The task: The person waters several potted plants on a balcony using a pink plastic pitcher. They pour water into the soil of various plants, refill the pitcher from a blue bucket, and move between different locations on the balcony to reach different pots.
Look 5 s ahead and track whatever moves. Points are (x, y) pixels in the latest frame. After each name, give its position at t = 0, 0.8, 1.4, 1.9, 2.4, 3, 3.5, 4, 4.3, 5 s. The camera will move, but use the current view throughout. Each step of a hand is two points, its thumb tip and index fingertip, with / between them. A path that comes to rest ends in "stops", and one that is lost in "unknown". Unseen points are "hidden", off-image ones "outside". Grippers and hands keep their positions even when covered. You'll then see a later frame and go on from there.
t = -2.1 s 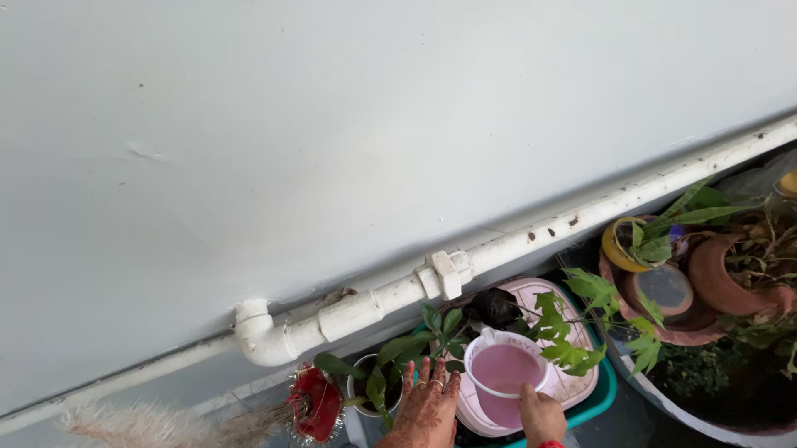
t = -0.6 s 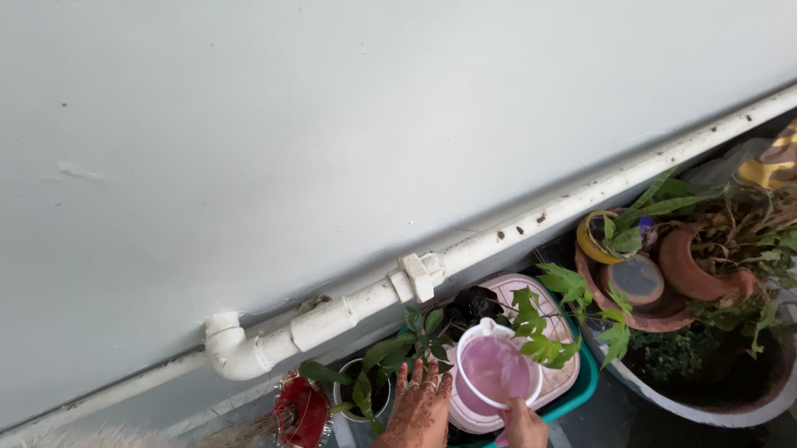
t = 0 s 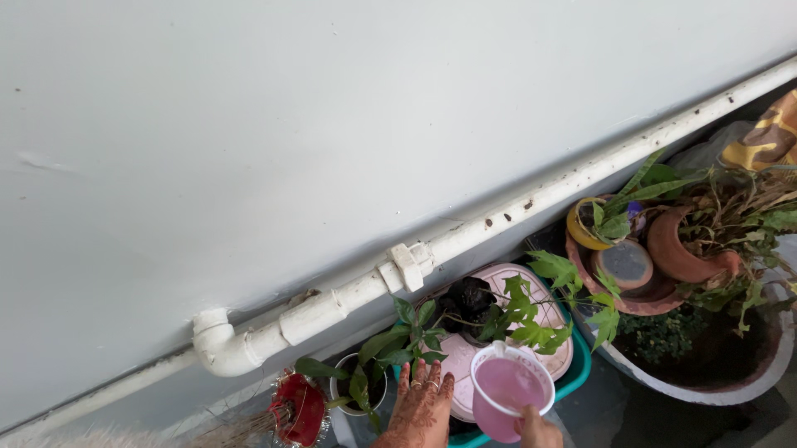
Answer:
pink plastic pitcher: (511, 391) (566, 430) outside outside outside outside outside (733, 305) (723, 273) (661, 235)
left hand: (445, 416)/(446, 375) (436, 429)/(447, 385) outside/(530, 409) outside/(655, 380) (795, 340)/outside (754, 305)/(772, 235) (777, 343)/(734, 331) (692, 295)/(684, 300) (713, 261)/(691, 274) (678, 236)/(655, 216)
right hand: (516, 407)/(521, 401) (571, 441)/outside outside outside outside outside outside (738, 326)/(725, 346) (726, 303)/(715, 325) (676, 251)/(678, 262)

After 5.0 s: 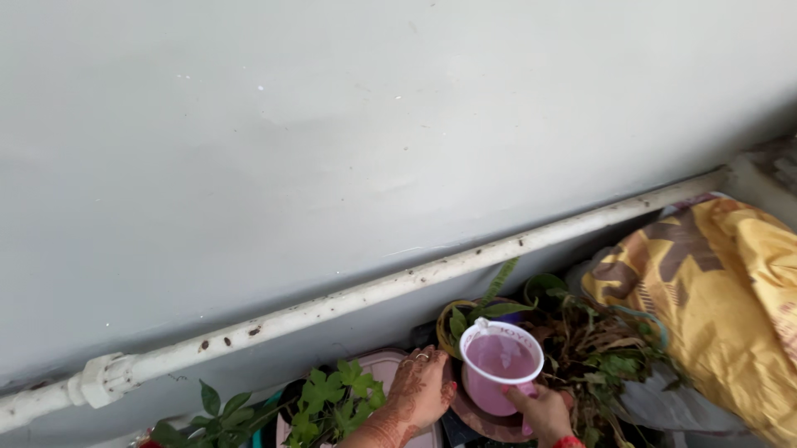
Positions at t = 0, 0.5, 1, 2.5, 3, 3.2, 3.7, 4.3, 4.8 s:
pink plastic pitcher: (501, 365) (493, 353) (495, 356) outside outside outside hidden hidden hidden
left hand: (449, 385)/(441, 356) (448, 376)/(440, 351) (450, 376)/(442, 350) outside outside outside unknown
right hand: (506, 387)/(515, 399) (498, 362)/(511, 373) (495, 358)/(511, 376) outside outside outside unknown

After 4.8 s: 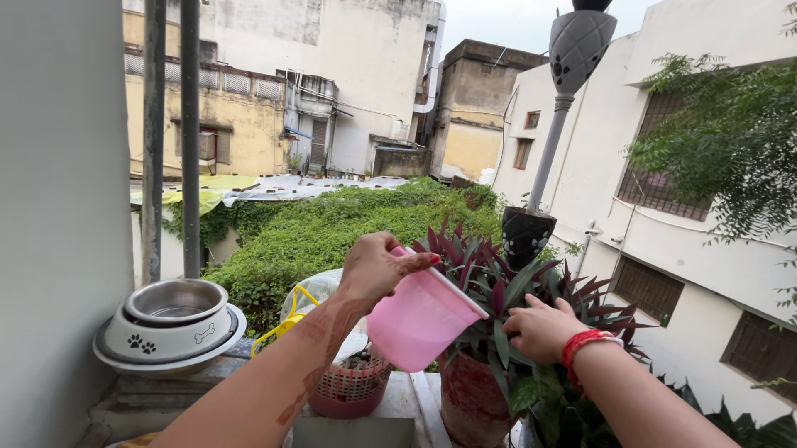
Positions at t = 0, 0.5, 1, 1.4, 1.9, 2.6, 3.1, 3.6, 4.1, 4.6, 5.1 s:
pink plastic pitcher: (423, 311) (463, 280) (488, 271) (490, 266) (489, 267) (485, 264) (471, 268) (496, 318) (577, 351) (617, 350) (629, 357)
left hand: (435, 259)/(405, 262) (479, 238)/(462, 229) (509, 234)/(495, 221) (512, 235)/(501, 224) (511, 241)/(501, 231) (512, 243)/(502, 233) (475, 232)/(459, 222) (506, 269)/(486, 250) (617, 305)/(589, 268) (693, 327)/(663, 277) (707, 338)/(684, 289)
right hand: (517, 343)/(506, 335) (532, 352)/(528, 349) (537, 356)/(530, 356) (535, 359)/(529, 359) (535, 360)/(530, 362) (533, 332)/(534, 338) (559, 287)/(559, 304) (651, 366)/(653, 363) outside/(737, 441) outside outside

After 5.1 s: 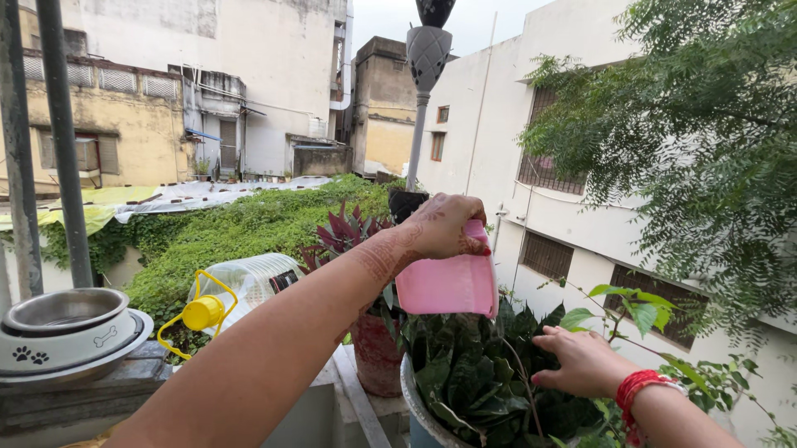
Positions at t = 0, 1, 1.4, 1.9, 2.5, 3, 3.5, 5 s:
pink plastic pitcher: (448, 275) (458, 279) (461, 280) (464, 282) (472, 286) (485, 286) (482, 288) (569, 323)
left hand: (487, 253)/(478, 225) (497, 261)/(494, 236) (504, 265)/(499, 242) (506, 267)/(501, 240) (514, 284)/(515, 255) (519, 298)/(529, 268) (516, 297)/(526, 268) (556, 287)/(536, 258)
right hand: (536, 379)/(537, 336) (534, 380)/(535, 340) (534, 379)/(534, 342) (534, 376)/(533, 344) (531, 373)/(533, 346) (532, 374)/(533, 348) (533, 374)/(535, 348) (639, 367)/(654, 323)

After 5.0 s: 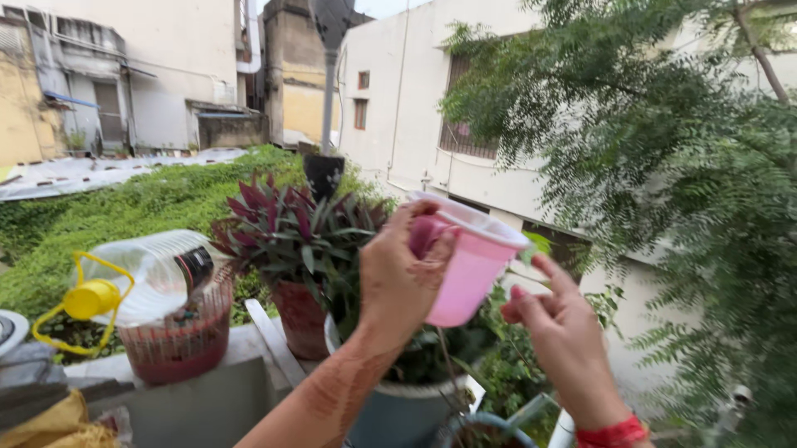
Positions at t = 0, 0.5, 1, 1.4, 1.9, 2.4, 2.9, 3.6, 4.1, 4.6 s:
pink plastic pitcher: (463, 261) (670, 328) outside outside outside hidden hidden hidden hidden hidden
left hand: (451, 231)/(435, 207) (718, 345)/(717, 317) outside outside outside unknown
right hand: (520, 292)/(533, 257) (745, 359)/(695, 326) outside outside outside unknown

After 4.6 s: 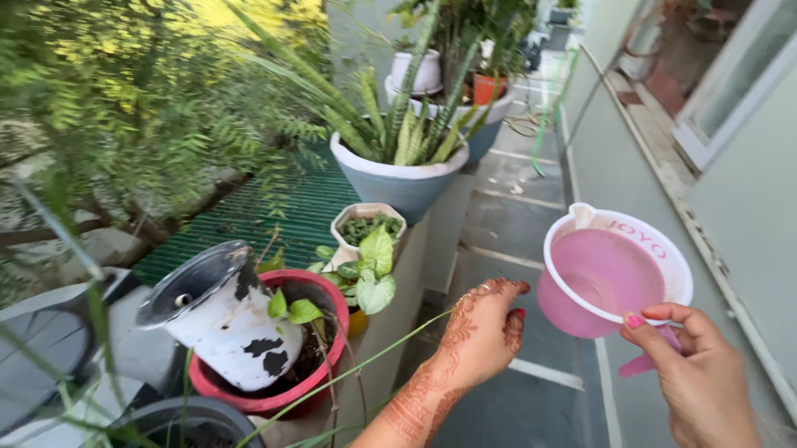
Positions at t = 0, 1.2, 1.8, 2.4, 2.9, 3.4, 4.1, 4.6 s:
pink plastic pitcher: (610, 275) (646, 218) (627, 174) (624, 138) (618, 122) (609, 73) (602, 58) (585, 52)
left hand: (514, 313)/(525, 289) (601, 204)/(604, 184) (591, 152)/(594, 138) (598, 117)/(597, 103) (598, 103)/(593, 91) (587, 68)/(585, 58) (585, 51)/(581, 44) (568, 45)/(564, 41)
right hand: (632, 321)/(642, 311) (652, 242)/(661, 242) (624, 196)/(636, 196) (629, 157)/(636, 150) (621, 138)/(627, 132) (610, 85)/(613, 83) (605, 66)/(607, 65) (588, 58)/(590, 58)

